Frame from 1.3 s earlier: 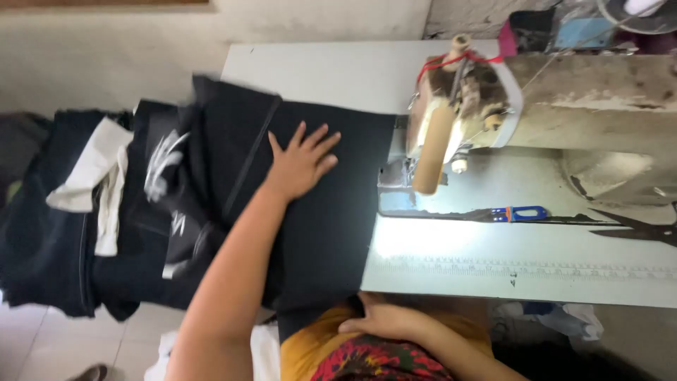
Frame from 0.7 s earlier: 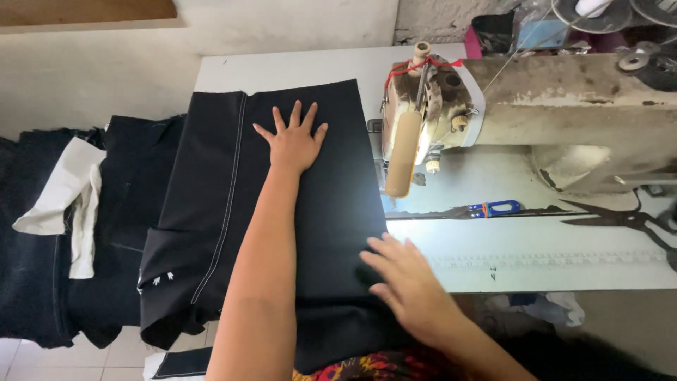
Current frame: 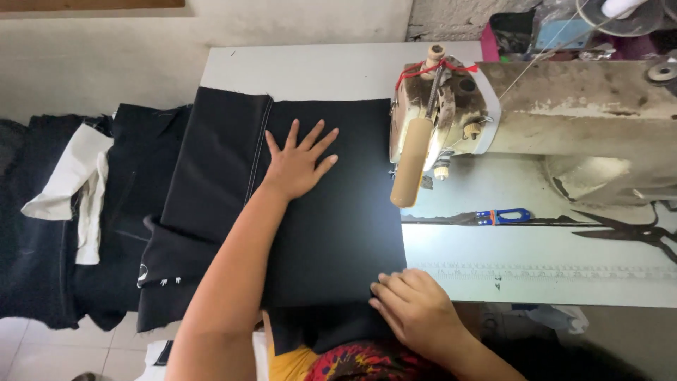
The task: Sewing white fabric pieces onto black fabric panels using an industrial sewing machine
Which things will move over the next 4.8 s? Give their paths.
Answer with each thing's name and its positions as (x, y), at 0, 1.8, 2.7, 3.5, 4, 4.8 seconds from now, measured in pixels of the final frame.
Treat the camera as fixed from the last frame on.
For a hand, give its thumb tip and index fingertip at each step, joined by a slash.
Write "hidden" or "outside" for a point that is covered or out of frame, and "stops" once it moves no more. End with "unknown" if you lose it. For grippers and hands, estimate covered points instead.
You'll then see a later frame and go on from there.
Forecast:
black fabric panel with white stitching: (296, 212) (290, 136) stops
white fabric pocket piece: hidden outside outside (280, 271) (275, 246) (282, 253)
left hand: (336, 158)/(336, 130) outside outside/(207, 353) (292, 204)/(254, 145) (356, 120)/(342, 121) (358, 165)/(353, 171)
right hand: (370, 300)/(372, 288) (381, 284)/(374, 277) (244, 362)/(274, 348) (374, 226)/(375, 222) (354, 313)/(350, 278) (361, 320)/(348, 292)

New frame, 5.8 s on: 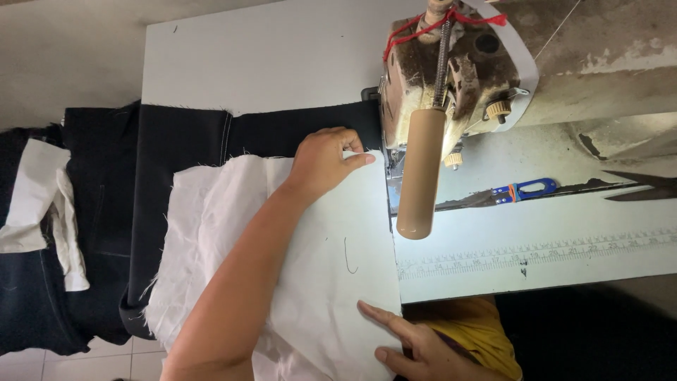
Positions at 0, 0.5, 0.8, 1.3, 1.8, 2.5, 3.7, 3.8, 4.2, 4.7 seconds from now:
black fabric panel with white stitching: (254, 135) (254, 135) (254, 135) (254, 135) (254, 135) (254, 135) (254, 135) (254, 135) (234, 165) (237, 168)
blue thread snips: (514, 193) (505, 196) (488, 178) (415, 166) (412, 163) (413, 164) (460, 190) stops
left hand: (372, 157)/(356, 157) (354, 180)/(370, 175) (373, 203)/(379, 177) (372, 207)/(378, 181) (371, 207)/(377, 180) (373, 208)/(377, 180) (364, 181)/(377, 175) (369, 172)/(382, 166) (369, 169)/(379, 183) (370, 228)/(375, 191)
right hand: (379, 351)/(362, 302) (506, 206)/(498, 178) (493, 191)/(488, 176) (411, 190)/(419, 192) (416, 187)/(411, 190) (412, 188)/(407, 187) (384, 233)/(381, 206) stops

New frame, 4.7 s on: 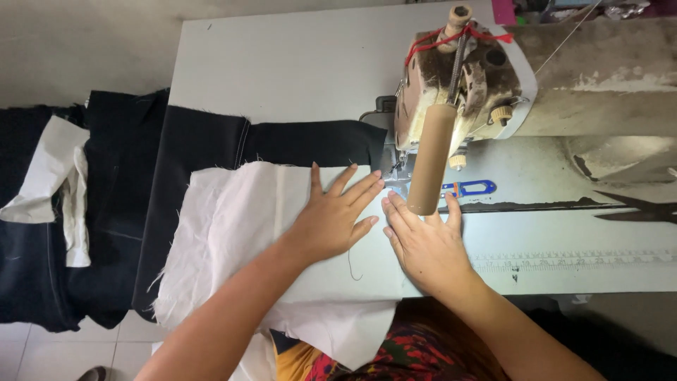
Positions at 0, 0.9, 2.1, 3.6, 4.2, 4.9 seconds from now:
black fabric panel with white stitching: (264, 143) (275, 123) (264, 107) (269, 81) stops
white fabric pocket piece: (284, 252) (303, 231) (293, 227) (298, 203) stops
blue thread snips: (458, 189) (478, 189) (467, 190) (467, 190) (470, 177) hidden
left hand: (373, 219)/(381, 186) (391, 186)/(393, 161) (266, 183)/(250, 153) (212, 164)/(220, 158) (417, 307)/(411, 244) (360, 251)/(362, 244)
right hand: (389, 228)/(388, 203) (417, 200)/(411, 186) (406, 301)/(385, 279) (424, 277)/(394, 264) (486, 192)/(477, 180) (448, 186)/(427, 169)

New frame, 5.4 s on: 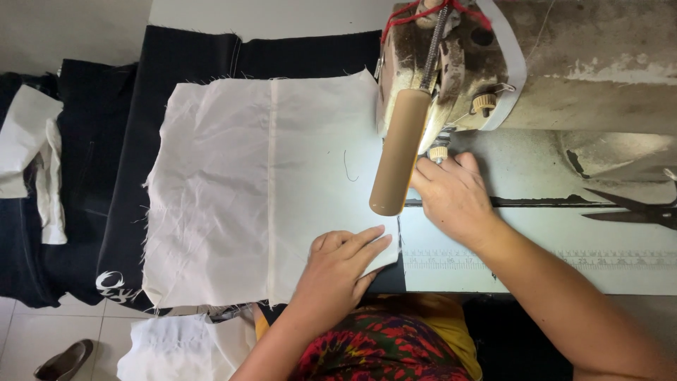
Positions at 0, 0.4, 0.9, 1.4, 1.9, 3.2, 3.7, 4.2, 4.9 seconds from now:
black fabric panel with white stitching: (249, 58) (249, 58) (249, 58) (249, 58) (249, 58) (206, 81) (245, 177) (186, 164) (232, 142)
white fabric pocket piece: (272, 190) (271, 189) (268, 190) (267, 185) (268, 169) (225, 197) (285, 106) (263, 106) (318, 281)
blue thread snips: hidden hidden (454, 146) (462, 150) (464, 145) (447, 175) hidden hidden (565, 208)
left hand: (370, 275)/(387, 241) (408, 281)/(385, 242) (360, 231)/(364, 218) (354, 209)/(375, 194) (356, 185)/(368, 174) (220, 186)/(183, 163) (286, 77)/(269, 53) (226, 56)/(224, 54) (219, 306)/(190, 255)
right hand: (439, 180)/(418, 180) (444, 185)/(423, 186) (420, 178)/(391, 186) (431, 184)/(403, 187) (427, 182)/(417, 168) (446, 183)/(459, 190) unknown

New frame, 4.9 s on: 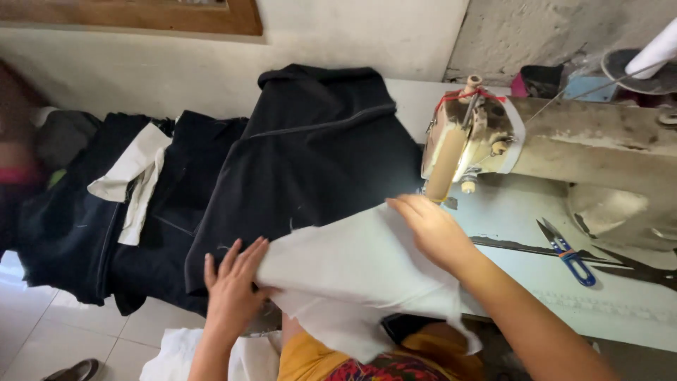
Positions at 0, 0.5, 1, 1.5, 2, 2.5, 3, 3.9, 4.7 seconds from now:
black fabric panel with white stitching: (312, 169) (305, 196) (296, 269) (222, 324) (280, 255) (277, 229) (286, 217) (286, 217) (284, 228)
white fabric pocket piece: (360, 280) (305, 295) (279, 340) (410, 375) (388, 267) (396, 273) (404, 265) stops
left hand: (274, 291)/(265, 243) (167, 292)/(173, 265) (36, 317)/(41, 293) (226, 230)/(223, 237) (320, 164)/(319, 157) (368, 216)/(363, 202) (406, 203)/(402, 193) (394, 195)/(391, 181) (401, 230)/(408, 208)
right hand: (424, 221)/(395, 202) (377, 292)/(379, 247) (518, 311)/(521, 304) (645, 270)/(633, 248) (501, 221)/(516, 219) (487, 246)/(503, 245) (482, 227)/(494, 224) (491, 220)/(510, 210) (496, 243)/(510, 245)

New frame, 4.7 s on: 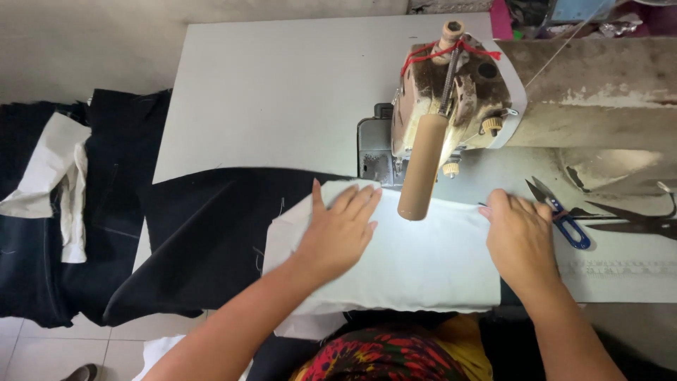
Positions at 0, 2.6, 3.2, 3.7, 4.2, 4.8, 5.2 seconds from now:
black fabric panel with white stitching: (233, 243) (337, 238) (329, 258) (250, 184) (245, 132) (262, 138) (254, 134)
white fabric pocket piece: (381, 259) (448, 235) (449, 238) (346, 267) (303, 228) (301, 226) (303, 218)
left hand: (374, 221)/(379, 192) (362, 289)/(378, 265) (237, 334)/(209, 327) (170, 227)/(163, 197) (221, 191)/(184, 185) (229, 167)/(197, 161) (340, 185)/(344, 172)

